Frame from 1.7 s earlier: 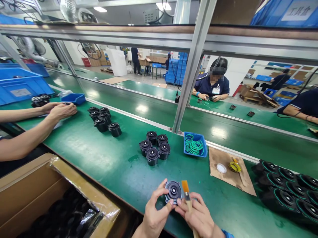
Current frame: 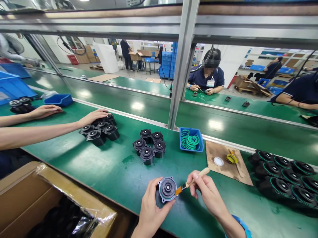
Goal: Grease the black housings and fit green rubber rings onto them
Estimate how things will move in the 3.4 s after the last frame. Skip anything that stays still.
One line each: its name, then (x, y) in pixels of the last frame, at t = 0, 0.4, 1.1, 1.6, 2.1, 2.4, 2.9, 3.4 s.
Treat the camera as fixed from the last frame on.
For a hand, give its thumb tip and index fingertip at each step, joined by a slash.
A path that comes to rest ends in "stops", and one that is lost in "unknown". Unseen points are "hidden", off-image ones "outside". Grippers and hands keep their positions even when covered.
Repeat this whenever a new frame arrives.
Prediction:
wooden-handled brush: (192, 181) (192, 174) (195, 184) (189, 197) (175, 219) (177, 225) outside (203, 187)
black round housing: (167, 190) (167, 192) (169, 198) (170, 197) (171, 196) (171, 197) (170, 198) (168, 200)
green rubber ring: (168, 190) (168, 191) (170, 200) (172, 199) (173, 197) stops
left hand: (170, 196)/(163, 181) (171, 197)/(163, 183) (166, 198)/(165, 189) (161, 198)/(167, 190) (161, 199)/(168, 190) (164, 199)/(167, 186) (172, 206)/(168, 186) (172, 206)/(167, 187)
right hand: (194, 172)/(188, 185) (192, 169)/(186, 182) (191, 178)/(191, 203) (183, 193)/(179, 204) outside/(176, 236) (179, 237)/outside outside (200, 189)/(194, 194)

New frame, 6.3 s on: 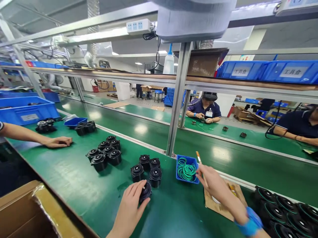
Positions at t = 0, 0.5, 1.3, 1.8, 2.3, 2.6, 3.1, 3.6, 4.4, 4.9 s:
wooden-handled brush: (202, 169) (191, 164) (192, 174) (171, 209) (170, 205) (174, 208) (172, 209) (170, 225) (175, 212) (177, 207)
black round housing: (144, 191) (151, 213) (155, 216) (152, 217) (152, 216) (153, 216) (153, 217) stops
green rubber ring: hidden hidden (184, 171) (153, 218) (154, 217) (154, 216) stops
left hand: (145, 195)/(147, 182) (150, 222)/(148, 204) (153, 229)/(149, 202) (156, 233)/(154, 204) (158, 234)/(155, 203) (158, 234)/(154, 205) (157, 235)/(153, 207) (150, 225)/(152, 218) (158, 230)/(152, 207) (159, 231)/(151, 208)
right hand: (200, 174)/(200, 176) (190, 170)/(187, 170) (183, 175)/(188, 183) (157, 227)/(159, 209) (157, 225)/(161, 211) (159, 224)/(166, 218) (160, 229)/(161, 213) (163, 234)/outside (177, 203)/(171, 219) (176, 202)/(172, 220)

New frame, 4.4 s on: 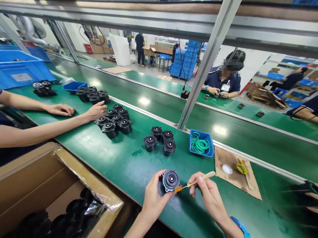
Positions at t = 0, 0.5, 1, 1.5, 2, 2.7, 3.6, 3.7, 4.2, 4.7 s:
wooden-handled brush: (195, 182) (194, 177) (195, 176) (192, 170) (203, 189) (197, 192) (193, 185) (192, 187) (192, 202) (194, 188)
black round housing: (170, 181) (170, 181) (170, 180) (170, 181) (170, 186) (173, 192) (176, 192) (176, 192) (177, 191) (178, 192)
green rubber ring: (171, 180) (170, 180) (171, 180) (171, 181) (171, 186) (174, 193) (177, 194) (177, 193) (179, 191) (180, 191)
left hand: (172, 189)/(166, 173) (173, 190)/(166, 173) (172, 190)/(166, 174) (173, 190)/(166, 174) (172, 191)/(167, 178) (170, 192)/(170, 185) (170, 193)/(174, 186) (169, 194)/(175, 185) (171, 193)/(177, 183) (173, 192)/(178, 182)
right hand: (198, 176)/(189, 186) (195, 173)/(189, 186) (195, 172)/(189, 186) (192, 167)/(185, 177) (201, 187)/(193, 193) (192, 189)/(187, 193) (190, 182)/(189, 194) (188, 186)/(188, 198) (190, 201)/(187, 208) (191, 185)/(190, 194)

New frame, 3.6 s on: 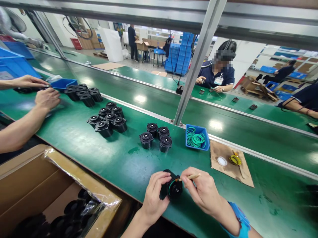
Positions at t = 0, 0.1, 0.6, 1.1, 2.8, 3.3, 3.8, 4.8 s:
wooden-handled brush: (188, 178) (187, 180) (187, 195) (189, 181) (200, 180) (308, 171) outside (215, 133)
black round housing: (172, 186) (172, 186) (173, 185) (174, 185) (186, 192) (286, 174) (294, 177) (310, 182)
black round housing: (165, 143) (165, 143) (165, 143) (165, 143) (165, 143) (165, 143) (165, 143) (172, 166)
green rubber ring: (174, 188) (174, 187) (176, 185) (176, 185) (187, 193) hidden hidden hidden
left hand: (167, 187)/(171, 180) (166, 188)/(171, 180) (168, 187)/(174, 177) (169, 186)/(174, 176) (183, 200)/(174, 172) unknown
right hand: (185, 175)/(184, 187) (183, 179)/(183, 191) (185, 193)/(183, 200) (186, 178)/(185, 187) (187, 217)/(197, 194) (278, 170)/(287, 175) (302, 162)/(316, 172) (206, 134)/(211, 138)

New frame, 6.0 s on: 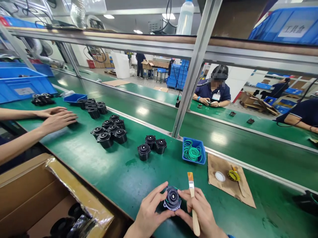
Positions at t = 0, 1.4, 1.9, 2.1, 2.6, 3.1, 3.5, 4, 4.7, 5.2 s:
wooden-handled brush: (193, 203) (196, 206) (203, 181) (207, 190) (197, 205) (199, 205) (200, 205) (198, 184) (199, 202) (204, 192)
black round housing: (172, 198) (176, 192) (174, 194) (173, 195) (174, 195) (174, 195) (174, 195) (174, 195) (174, 196) (173, 198)
left hand: (174, 212)/(167, 199) (170, 203)/(174, 199) (174, 203)/(169, 182) (176, 207)/(171, 184) (176, 207)/(170, 185) (177, 209)/(169, 186) (176, 208)/(170, 186) (176, 207)/(169, 186) (174, 207)/(170, 186) (173, 201)/(170, 188)
right hand: (180, 211)/(187, 214) (185, 208)/(182, 212) (214, 194)/(201, 191) (216, 185)/(198, 185) (194, 207)/(187, 211) (196, 205)/(191, 212) (194, 203)/(191, 215) (193, 184)/(192, 195) (195, 198)/(193, 211) (199, 189)/(196, 203)

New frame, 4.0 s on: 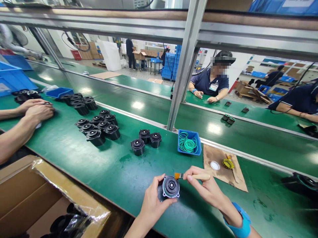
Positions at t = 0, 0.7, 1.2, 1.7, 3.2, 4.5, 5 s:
wooden-handled brush: (192, 177) (194, 194) (198, 184) (191, 187) (180, 210) (188, 175) (206, 156)
black round housing: (170, 188) (169, 189) (168, 191) (170, 192) (168, 190) (182, 189) (234, 186)
green rubber ring: (171, 187) (170, 188) (170, 191) (172, 193) (171, 189) (181, 188) hidden
left hand: (173, 198)/(165, 179) (171, 199)/(165, 180) (169, 193)/(165, 182) (162, 194)/(168, 184) (168, 195)/(168, 177) (172, 198)/(162, 175) unknown
right hand: (188, 177)/(187, 188) (190, 191)/(188, 203) (194, 181)/(191, 195) (184, 186)/(181, 196) (176, 214)/(178, 221) (181, 203)/(185, 180) unknown

